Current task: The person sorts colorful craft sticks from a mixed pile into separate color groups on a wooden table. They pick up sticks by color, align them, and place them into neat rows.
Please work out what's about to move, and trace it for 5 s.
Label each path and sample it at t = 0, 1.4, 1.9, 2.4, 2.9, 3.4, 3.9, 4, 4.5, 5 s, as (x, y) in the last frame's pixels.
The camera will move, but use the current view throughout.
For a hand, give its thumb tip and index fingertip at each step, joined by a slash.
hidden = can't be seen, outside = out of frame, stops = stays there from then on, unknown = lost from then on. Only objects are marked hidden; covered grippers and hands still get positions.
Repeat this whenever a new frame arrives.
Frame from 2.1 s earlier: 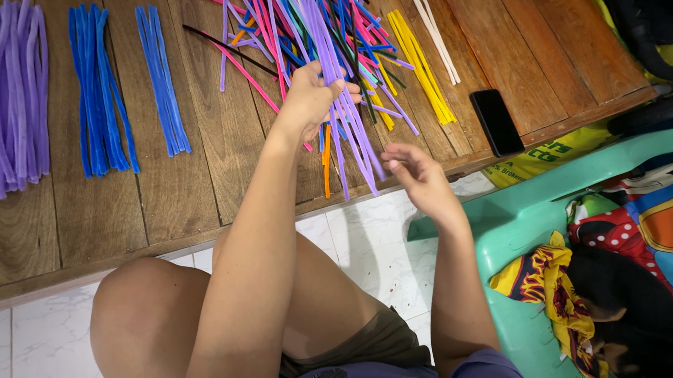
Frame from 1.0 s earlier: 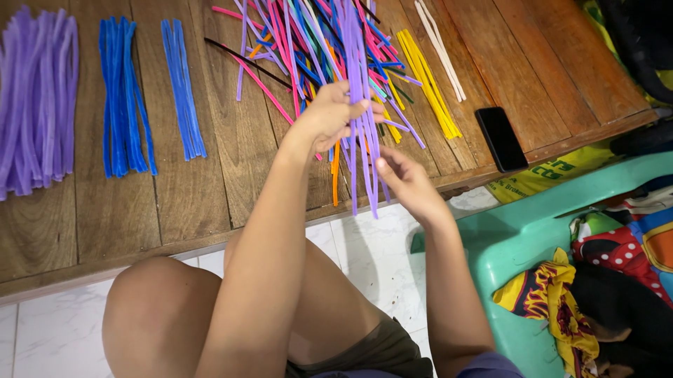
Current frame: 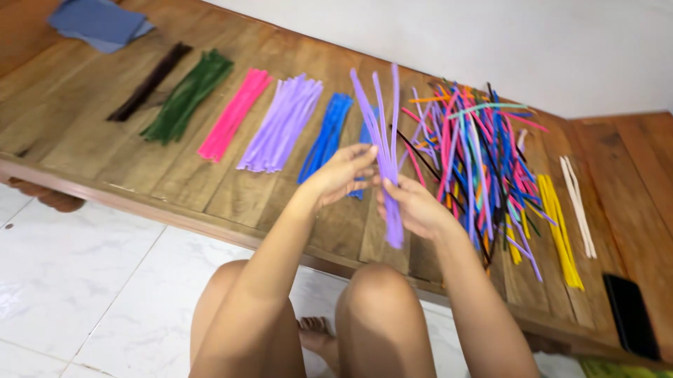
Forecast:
larger bunch of lavender pipe cleaners: (387, 160) (283, 110) (284, 119) (285, 119) hidden hidden hidden hidden hidden hidden
thin bunch of lavender pipe cleaners: hidden hidden hidden hidden hidden hidden hidden hidden (494, 175) (479, 174)
left hand: (372, 148)/(379, 151) (251, 139)/(246, 141) (257, 147)/(249, 141) (260, 150)/(259, 145) (283, 151)/(279, 147) (419, 180)/(420, 173) (460, 183)/(441, 172) (454, 184)/(438, 176) (456, 181)/(452, 181) (476, 190)/(472, 186)
right hand: (387, 182)/(375, 184) (285, 114)/(286, 120) (285, 127)/(288, 127) (286, 129)/(293, 126) (346, 157)/(346, 156) (495, 203)/(493, 201) (465, 183)/(471, 179) (459, 186)/(466, 183) (493, 190)/(483, 187) (484, 196)/(475, 192)

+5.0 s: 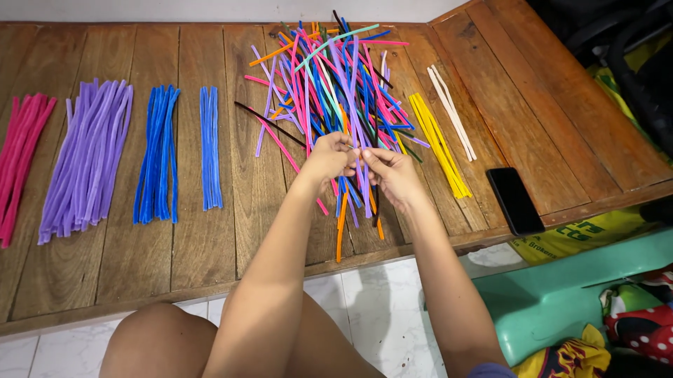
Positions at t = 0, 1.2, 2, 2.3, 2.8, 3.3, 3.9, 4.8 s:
thin bunch of lavender pipe cleaners: (356, 131) (361, 128) (347, 131) (346, 144) (344, 148) (348, 147) (218, 153) (88, 140)
left hand: (359, 150)/(356, 146) (362, 148)/(360, 139) (354, 126)/(354, 134) (330, 110)/(333, 117) (313, 110)/(314, 109) (321, 113)/(328, 120) (217, 154)/(222, 151) (47, 161)/(43, 154)
right hand: (368, 154)/(360, 152) (367, 151)/(363, 146) (367, 169)/(363, 159) (371, 178)/(369, 168) (374, 185)/(371, 175) (363, 178)/(358, 170) (224, 184)/(223, 188) (93, 144)/(103, 152)

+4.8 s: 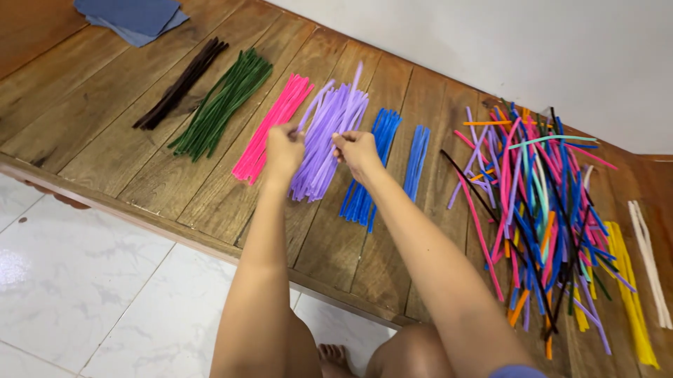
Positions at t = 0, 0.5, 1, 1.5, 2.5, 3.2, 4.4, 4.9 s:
left hand: (302, 133)/(299, 126) (317, 150)/(306, 133) (306, 147)/(297, 144) (306, 149)/(299, 141) (309, 148)/(304, 143) (312, 160)/(307, 142) (439, 229)/(439, 219) (500, 243)/(498, 233)
right hand: (332, 135)/(332, 143) (331, 137)/(338, 134) (318, 148)/(323, 136) (330, 146)/(335, 133) (325, 151)/(333, 139) (331, 154)/(335, 144) (532, 198)/(528, 205) (522, 215)/(507, 210)

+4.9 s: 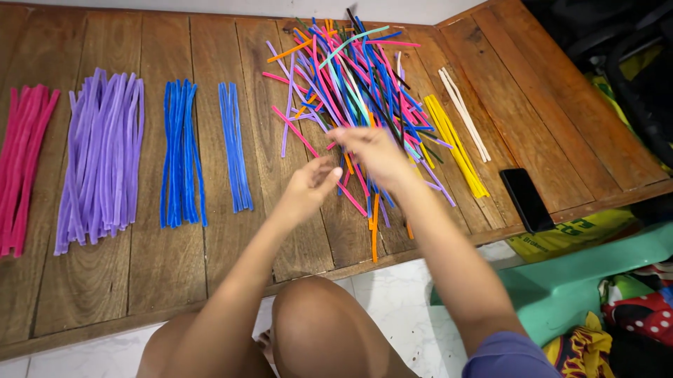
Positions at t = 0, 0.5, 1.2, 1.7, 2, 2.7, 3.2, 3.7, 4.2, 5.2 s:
bunch of dark brown pipe cleaners: hidden (305, 143) (334, 143) (319, 121) (316, 117) (323, 125) (323, 129) (334, 129) (358, 124) (363, 132)
left hand: (338, 171)/(338, 160) (312, 163)/(322, 164) (336, 171)/(347, 168) (324, 169)/(335, 164) (324, 171)/(332, 165) (336, 179)/(340, 167) (332, 177)/(342, 167) (332, 182)/(344, 175) (339, 184)/(350, 183) (340, 190)/(353, 188)
right hand: (340, 136)/(330, 136) (365, 138)/(369, 134) (353, 197)/(352, 202) (389, 151)/(391, 150) (363, 193)/(357, 191) (336, 191)/(333, 189) (334, 203)/(332, 202) (338, 174)/(332, 159) (351, 138)/(342, 132) (380, 85)/(372, 80)

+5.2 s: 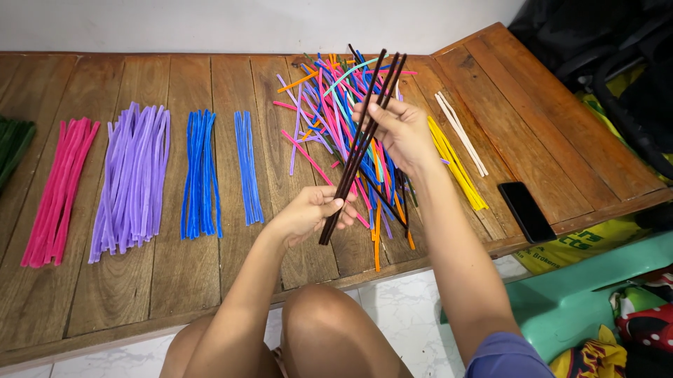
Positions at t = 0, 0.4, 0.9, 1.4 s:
right hand: (373, 106)/(365, 101) (387, 87)/(383, 77) (389, 80)/(380, 78) (367, 114)/(359, 102)

